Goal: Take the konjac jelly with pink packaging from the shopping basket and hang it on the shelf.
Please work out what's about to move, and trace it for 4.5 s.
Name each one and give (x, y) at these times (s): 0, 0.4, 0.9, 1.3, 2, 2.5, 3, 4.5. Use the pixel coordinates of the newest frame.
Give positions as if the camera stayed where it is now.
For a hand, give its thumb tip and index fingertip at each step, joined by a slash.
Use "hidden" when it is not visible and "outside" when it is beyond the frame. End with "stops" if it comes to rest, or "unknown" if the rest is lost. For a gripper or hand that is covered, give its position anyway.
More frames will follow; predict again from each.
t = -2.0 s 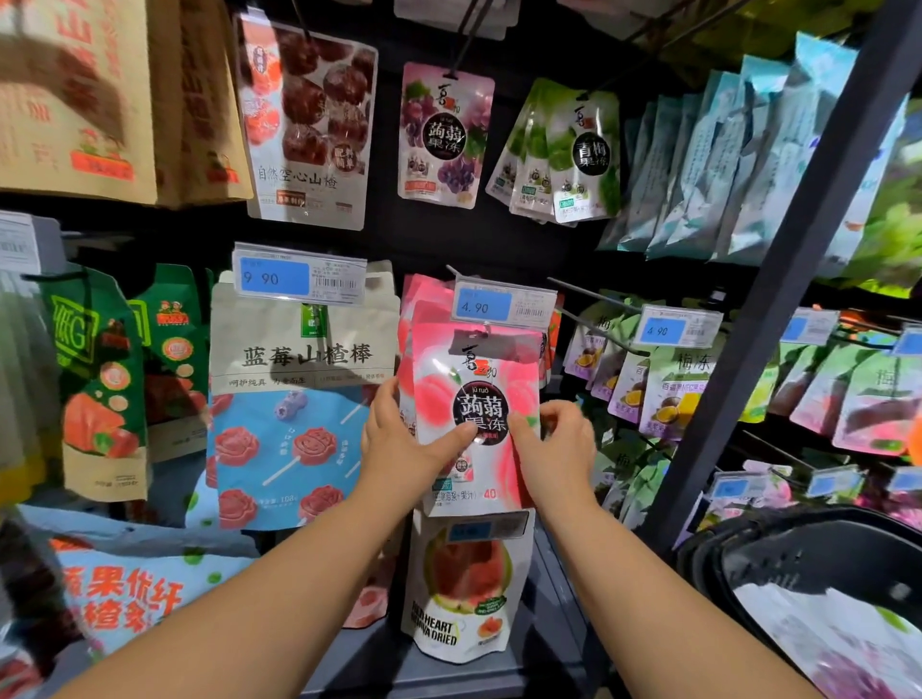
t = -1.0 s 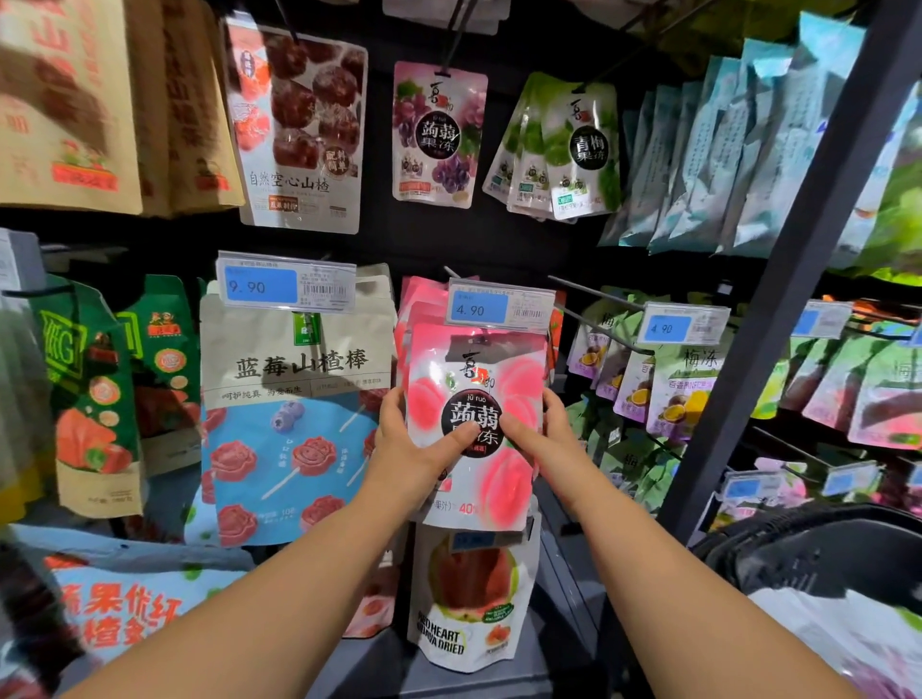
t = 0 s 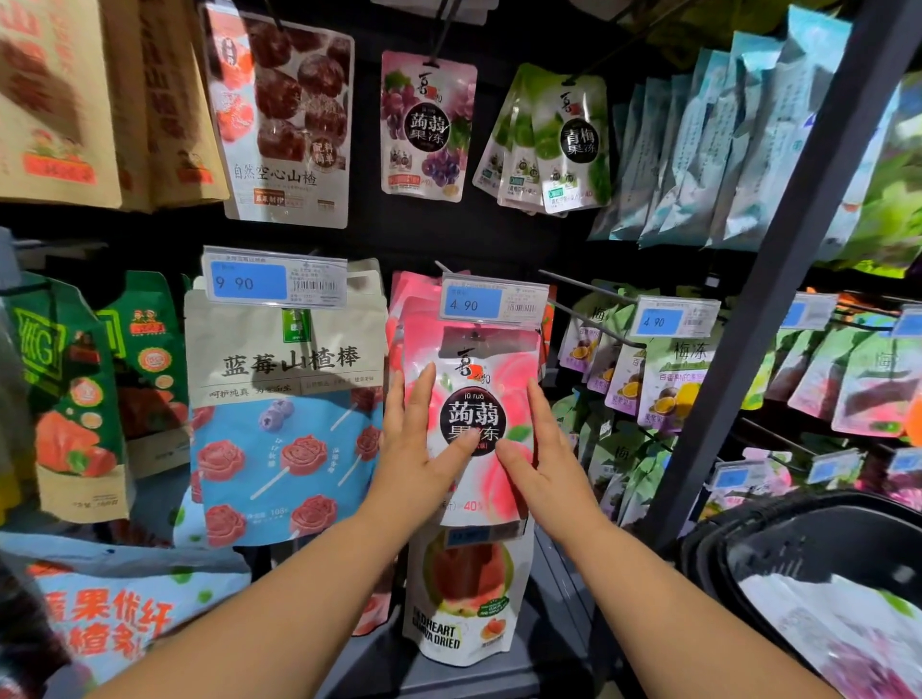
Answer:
pink peach konjac jelly pouch: (471, 422) (467, 423) (466, 408) (460, 398) (457, 404) (449, 414) stops
left hand: (490, 434)/(439, 359) (473, 461)/(426, 367) (471, 439)/(429, 361) (464, 419)/(423, 345) (459, 439)/(415, 374) (570, 483)/(559, 450) (879, 644)/(851, 622) (882, 665)/(828, 651)
right hand: (494, 437)/(528, 372) (469, 461)/(518, 373) (472, 438)/(512, 355) (467, 419)/(504, 341) (481, 432)/(521, 363) (608, 454)/(606, 414) outside outside

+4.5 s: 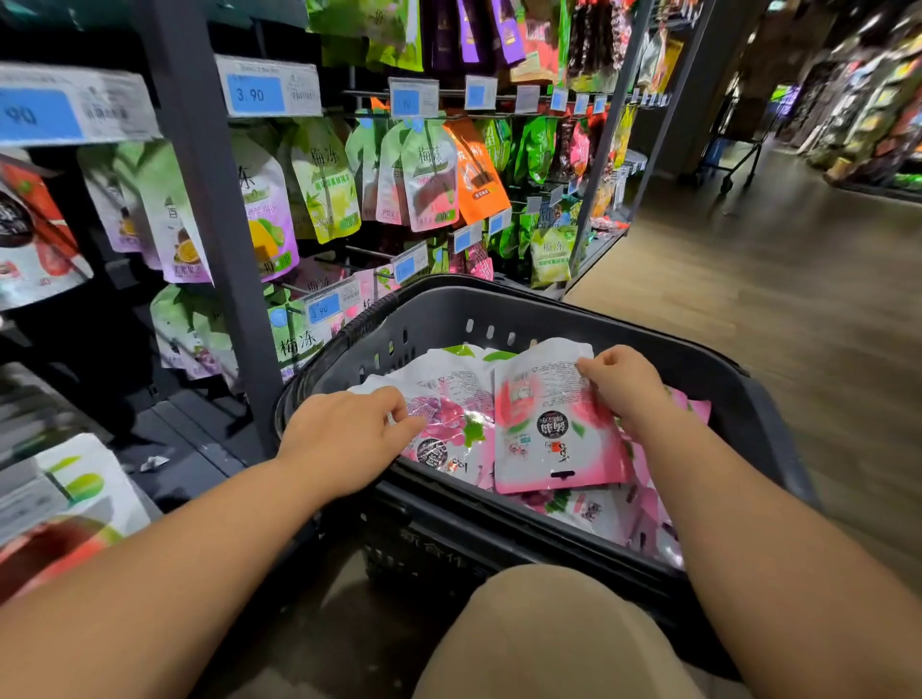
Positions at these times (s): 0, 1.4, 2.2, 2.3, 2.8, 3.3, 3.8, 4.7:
pink peach konjac jelly pouch: (555, 421) (504, 308) (336, 302) (339, 304) (335, 314) (343, 316) (344, 316) (268, 303)
pink grape konjac jelly pouch: (444, 437) (444, 437) (444, 437) (444, 437) (460, 431) (477, 396) (499, 378) (468, 342)
left hand: (422, 407)/(398, 419) (428, 410)/(399, 422) (380, 355)/(364, 360) (379, 353)/(362, 355) (378, 355)/(363, 358) (380, 356)/(366, 360) (379, 360)/(364, 361) (343, 357)/(330, 341)
right hand: (577, 362)/(593, 377) (552, 307)/(563, 327) (451, 371)/(455, 368) (458, 412)/(469, 397) (481, 397)/(458, 393) (544, 343)/(511, 331) (501, 326)/(509, 326) (457, 361)/(472, 352)

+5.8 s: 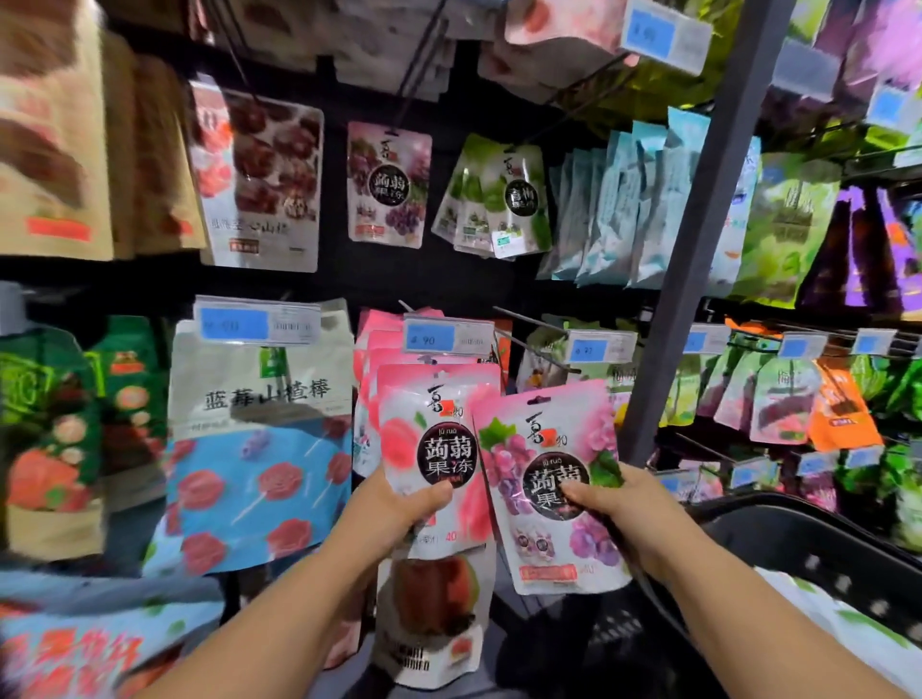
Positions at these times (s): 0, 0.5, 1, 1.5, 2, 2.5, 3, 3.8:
pink peach konjac jelly pouch: (441, 457) (430, 442) (425, 435) (420, 435) (428, 438) stops
pink grape konjac jelly pouch: (555, 487) (546, 486) (542, 484) (529, 484) (507, 469) (499, 402) (487, 251) (447, 129)
left hand: (450, 487)/(427, 497) (437, 465)/(427, 462) (434, 453)/(425, 444) (428, 454)/(371, 454) (468, 455)/(456, 470) (468, 397)/(470, 401) (473, 236)/(465, 258) (440, 139)/(442, 148)
right hand: (558, 489)/(559, 480) (552, 485)/(550, 474) (546, 480)/(546, 469) (533, 484)/(533, 472) (517, 471)/(513, 462) (504, 419)/(499, 400) (503, 282)/(493, 281) (471, 166)/(463, 169)

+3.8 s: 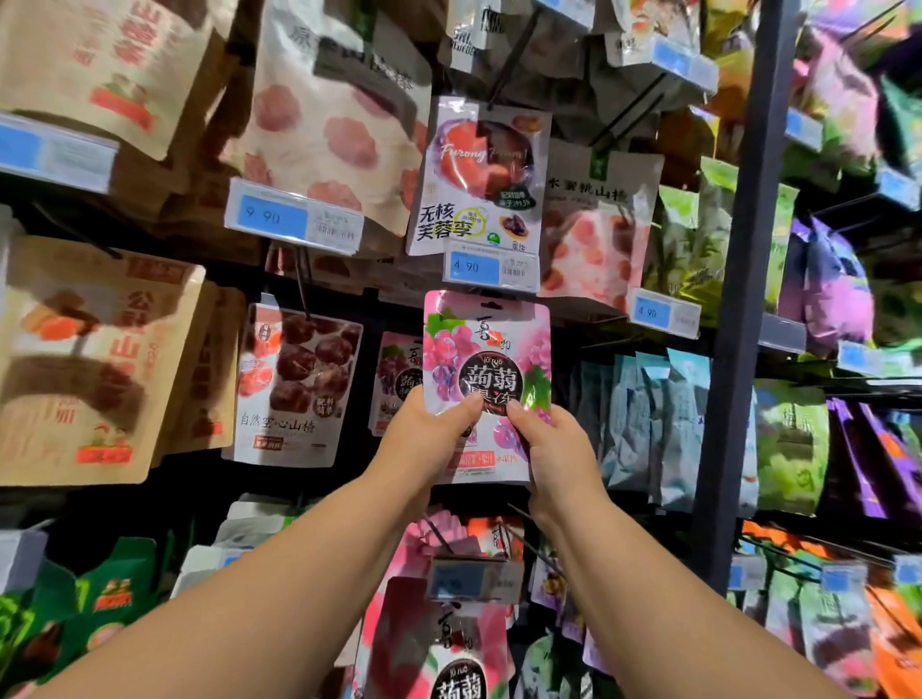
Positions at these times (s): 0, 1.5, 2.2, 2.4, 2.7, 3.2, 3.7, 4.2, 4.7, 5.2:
pink grape konjac jelly pouch: (488, 383) (450, 375) stops
left hand: (484, 395)/(481, 395) (623, 594)/(615, 584) outside outside outside outside outside outside outside outside
right hand: (507, 410)/(499, 410) (627, 552)/(631, 578) outside outside outside outside outside outside outside outside

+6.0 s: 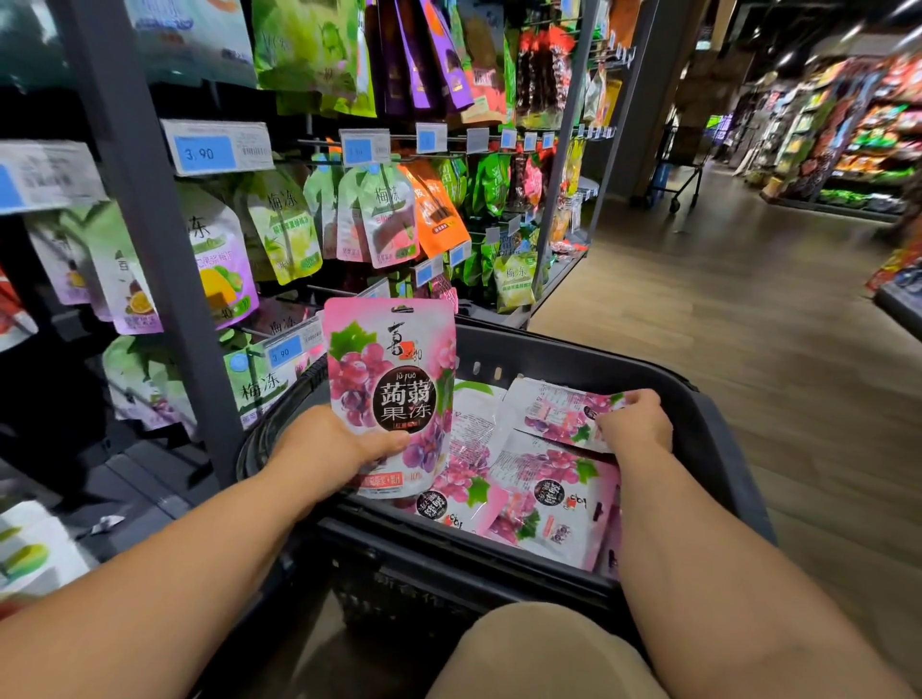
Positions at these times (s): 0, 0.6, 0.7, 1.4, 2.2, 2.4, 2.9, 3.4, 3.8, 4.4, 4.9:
pink grape konjac jelly pouch: (398, 398) (400, 400) (400, 400) (403, 402) (401, 403) (380, 389) (179, 289) outside hidden hidden hidden
pink grape konjac jelly pouch: (572, 414) (554, 391) (548, 376) (480, 396) (482, 400) (462, 382) (266, 242) hidden hidden hidden hidden
left hand: (410, 438)/(382, 446) (419, 439)/(376, 449) (421, 440)/(372, 453) (420, 445)/(367, 455) (426, 438)/(383, 448) (423, 419)/(380, 443) (281, 324)/(238, 369) outside unknown
right hand: (610, 422)/(628, 405) (577, 374)/(580, 348) (575, 368)/(576, 335) (487, 385)/(493, 357) (490, 426)/(495, 414) (483, 389)/(487, 388) (364, 256)/(390, 284) outside unknown

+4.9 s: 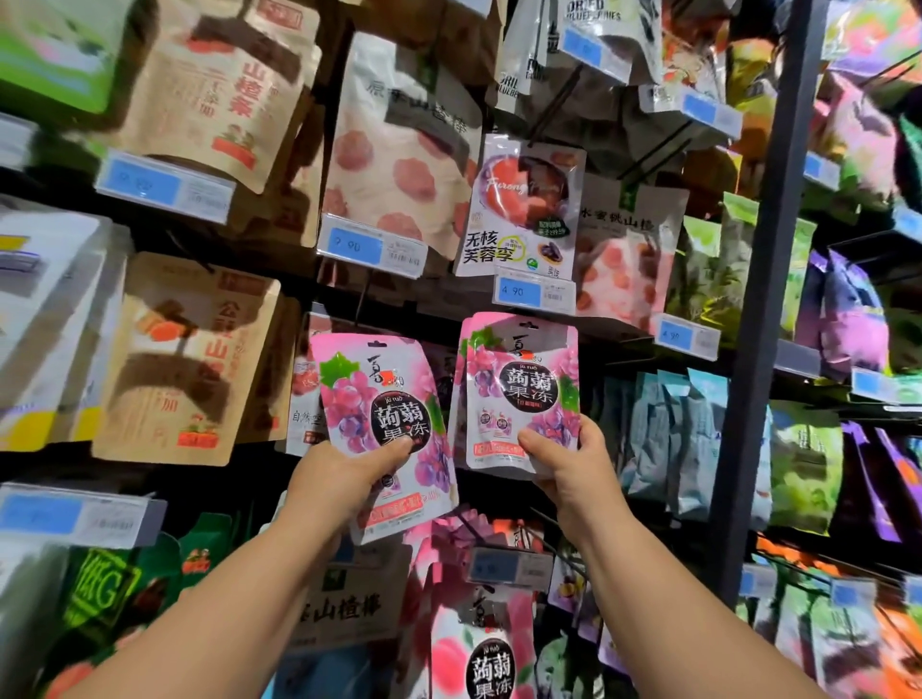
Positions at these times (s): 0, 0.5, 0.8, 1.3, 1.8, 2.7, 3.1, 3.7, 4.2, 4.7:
pink grape konjac jelly pouch: (389, 429) (386, 427) (430, 427) (516, 425) (527, 395) (504, 397) (506, 400) (506, 397) hidden hidden
left hand: (409, 438)/(396, 465) (415, 441)/(395, 446) (443, 442)/(432, 451) (530, 440)/(507, 428) (542, 414)/(485, 343) (507, 415)/(473, 362) (504, 452)/(463, 412) (671, 654)/(665, 637) outside outside
right hand: (517, 437)/(544, 411) (528, 425)/(541, 434) (536, 424)/(542, 431) (544, 444)/(535, 451) (558, 412)/(552, 426) (527, 417)/(523, 431) (536, 430)/(533, 461) (677, 595)/(686, 624) outside outside

